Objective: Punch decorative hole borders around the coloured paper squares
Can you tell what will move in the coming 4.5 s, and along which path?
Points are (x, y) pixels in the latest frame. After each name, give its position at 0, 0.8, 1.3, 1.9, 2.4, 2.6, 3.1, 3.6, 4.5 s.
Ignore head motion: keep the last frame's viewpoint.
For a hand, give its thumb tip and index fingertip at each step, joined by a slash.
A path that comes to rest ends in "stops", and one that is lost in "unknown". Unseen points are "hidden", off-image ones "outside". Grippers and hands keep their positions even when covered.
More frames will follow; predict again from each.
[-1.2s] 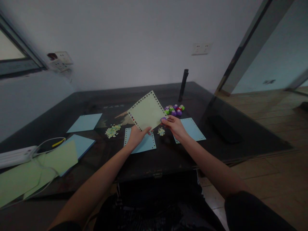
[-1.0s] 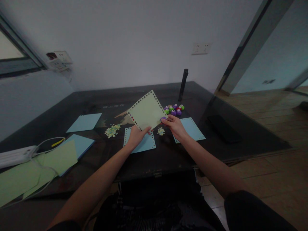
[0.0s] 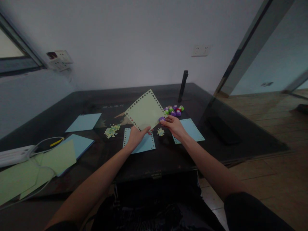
green paper square with punched border: (145, 111) (141, 108) (142, 108) (143, 109) (144, 109) (143, 108) (144, 112) (145, 114) (152, 119)
purple craft punch: (162, 119) (163, 121) (164, 120) (167, 121) (164, 123) (162, 123) (172, 112) (187, 109) (182, 109)
left hand: (150, 127)/(150, 133) (147, 125)/(146, 131) (147, 125)/(146, 130) (147, 125)/(146, 131) (147, 126)/(147, 132) (146, 124)/(146, 130) (144, 123)/(145, 122) (141, 120)/(142, 120) (147, 124)/(147, 124)
right hand: (160, 121)/(162, 119) (165, 115)/(161, 122) (165, 115)/(161, 123) (167, 115)/(162, 123) (163, 116)/(161, 125) (159, 121)/(160, 124) (170, 116)/(171, 109) (186, 108)/(186, 111) (179, 111)/(181, 108)

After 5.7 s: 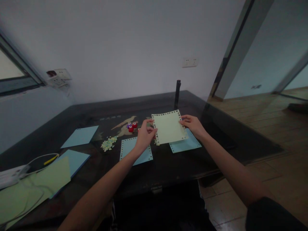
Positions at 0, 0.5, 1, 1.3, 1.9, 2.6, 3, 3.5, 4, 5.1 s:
green paper square with punched border: (169, 127) (184, 137) (183, 139) (183, 139) (182, 139) stops
blue paper square with punched border: (135, 150) (135, 150) (135, 150) (135, 150) (135, 150) (135, 150) (135, 150) (131, 151) (131, 151) (138, 137)
left hand: (157, 130)/(154, 123) (172, 140)/(171, 136) (170, 141)/(170, 137) (171, 141)/(170, 138) (171, 141)/(170, 139) (132, 139)/(134, 138) (132, 147)/(130, 137) (132, 147)/(130, 138) (128, 143)/(129, 137) (137, 145)/(139, 145)
right hand: (179, 121)/(180, 119) (191, 132)/(190, 127) (190, 133)/(190, 130) (190, 133)/(189, 130) (190, 133)/(189, 129) (171, 131)/(169, 130) (144, 143)/(143, 135) (144, 143)/(144, 136) (145, 144)/(144, 134) (155, 138)/(155, 138)

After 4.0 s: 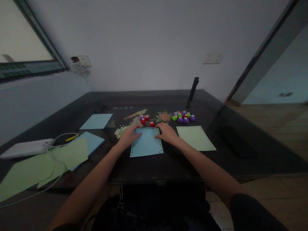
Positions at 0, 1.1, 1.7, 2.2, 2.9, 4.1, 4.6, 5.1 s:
blue paper square with punched border: (147, 142) (160, 128) (169, 124) (179, 115) (185, 112) (185, 113) (184, 113) (183, 112)
red craft punch: (153, 124) hidden hidden (151, 123) (163, 127) (165, 130) (166, 130) (168, 131)
left hand: (140, 134)/(141, 129) (150, 137)/(151, 137) unknown
right hand: (156, 137)/(156, 128) (169, 133)/(169, 133) (173, 134)/(176, 137) (177, 129)/(180, 130) (179, 127)/(179, 127) (178, 128)/(178, 129) stops

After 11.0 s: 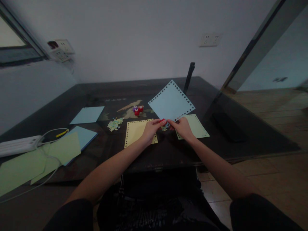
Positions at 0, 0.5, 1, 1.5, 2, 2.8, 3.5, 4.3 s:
right hand: (167, 120)/(169, 124) (167, 120)/(169, 123) (166, 120)/(169, 125) (167, 120)/(169, 125) (167, 120)/(169, 124) (166, 121)/(165, 115) (164, 121)/(163, 115) (168, 117)/(169, 113)

